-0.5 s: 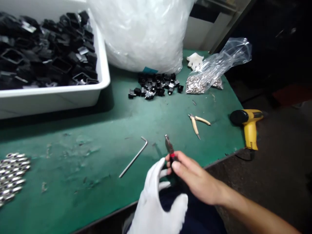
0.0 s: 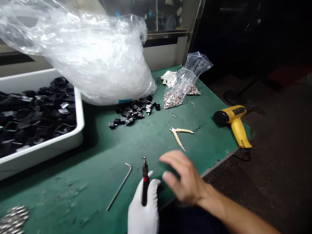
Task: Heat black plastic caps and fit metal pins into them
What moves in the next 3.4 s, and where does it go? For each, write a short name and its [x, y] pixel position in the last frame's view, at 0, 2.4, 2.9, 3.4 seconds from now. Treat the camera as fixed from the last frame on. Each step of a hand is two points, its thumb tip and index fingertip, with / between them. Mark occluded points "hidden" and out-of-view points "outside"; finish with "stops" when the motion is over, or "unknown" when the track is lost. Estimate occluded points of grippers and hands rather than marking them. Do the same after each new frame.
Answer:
red and black handled pliers: [145, 180] [137, 171] stops
yellow heat gun: [234, 119] hidden hidden [214, 171]
small metal pin: [144, 159] [138, 153] stops
left hand: [155, 181]/[155, 175] [139, 175]/[145, 175] stops

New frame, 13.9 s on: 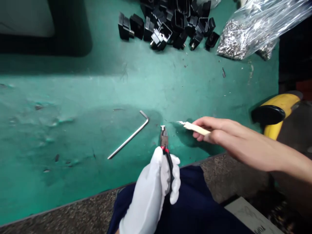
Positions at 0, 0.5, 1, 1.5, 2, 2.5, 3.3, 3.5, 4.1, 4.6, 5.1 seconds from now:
cream handled cutters: [195, 128] [180, 132] [179, 132] [178, 131] [179, 131] [179, 130] [180, 132] [181, 134] [181, 133] [180, 133] [178, 132]
left hand: [161, 150]/[180, 164] [163, 149]/[179, 164] [162, 147]/[179, 165] [162, 148]/[179, 164] [162, 151]/[178, 165] [162, 152]/[178, 167] [166, 152]/[180, 166] [167, 151]/[181, 166] [160, 150]/[180, 168] [161, 150]/[180, 169] [157, 150]/[171, 161]
right hand: [202, 131]/[195, 134] [178, 132]/[188, 146] [177, 131]/[187, 145] [176, 131]/[189, 146] [176, 134]/[185, 146] [176, 132]/[188, 147] [179, 134]/[191, 147] [180, 135]/[191, 147] [179, 138]/[188, 140] [178, 136]/[189, 145] [177, 140]/[185, 137]

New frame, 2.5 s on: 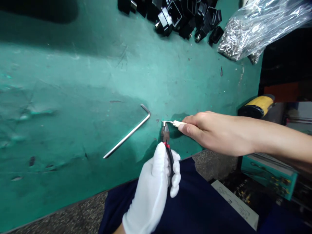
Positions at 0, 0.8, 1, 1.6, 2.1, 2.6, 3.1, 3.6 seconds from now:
left hand: [165, 148]/[179, 161] [169, 147]/[181, 160] [170, 146]/[182, 160] [162, 145]/[184, 162] [163, 145]/[184, 163] [160, 145]/[174, 156] [154, 152]/[164, 154] [162, 147]/[179, 159]
right hand: [181, 127]/[190, 142] [183, 130]/[193, 141] [183, 131]/[192, 142] [181, 133]/[188, 135] [182, 131]/[191, 140] [180, 135]/[186, 132] [181, 134]/[185, 130] [180, 135]/[183, 131]

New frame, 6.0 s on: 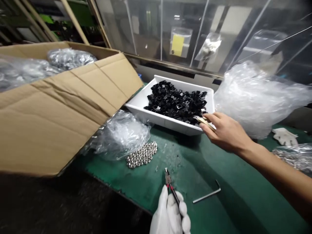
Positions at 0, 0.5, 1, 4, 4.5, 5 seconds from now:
red and black handled pliers: hidden [160, 175] [156, 170] hidden hidden [204, 193]
cream handled cutters: [205, 122] [188, 163] [165, 163] [242, 162] [237, 156] [237, 166]
black plastic cap: hidden hidden hidden [227, 149] [228, 150] [227, 156]
right hand: [201, 126]/[202, 120] [186, 165]/[184, 157] [164, 165]/[163, 156] [244, 163]/[244, 164] [239, 156]/[241, 155] [239, 169]/[239, 169]

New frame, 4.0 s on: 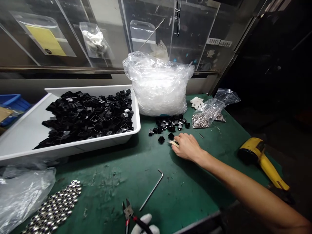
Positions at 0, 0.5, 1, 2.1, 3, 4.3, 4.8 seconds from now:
red and black handled pliers: hidden hidden [144, 203] [150, 198] [147, 196] [159, 194] [162, 198]
yellow heat gun: [257, 155] [257, 155] [257, 155] [257, 155] [257, 155] [257, 155] [246, 165]
cream handled cutters: [175, 144] [170, 141] [169, 152] [172, 189] [170, 200] [207, 156] [207, 156]
black plastic cap: [161, 140] [162, 140] [159, 149] [161, 172] [155, 174] [151, 175] [153, 175]
right hand: [175, 145]/[177, 144] [169, 141]/[173, 139] [169, 154]/[172, 152] [168, 191]/[167, 186] [167, 208]/[167, 189] unknown

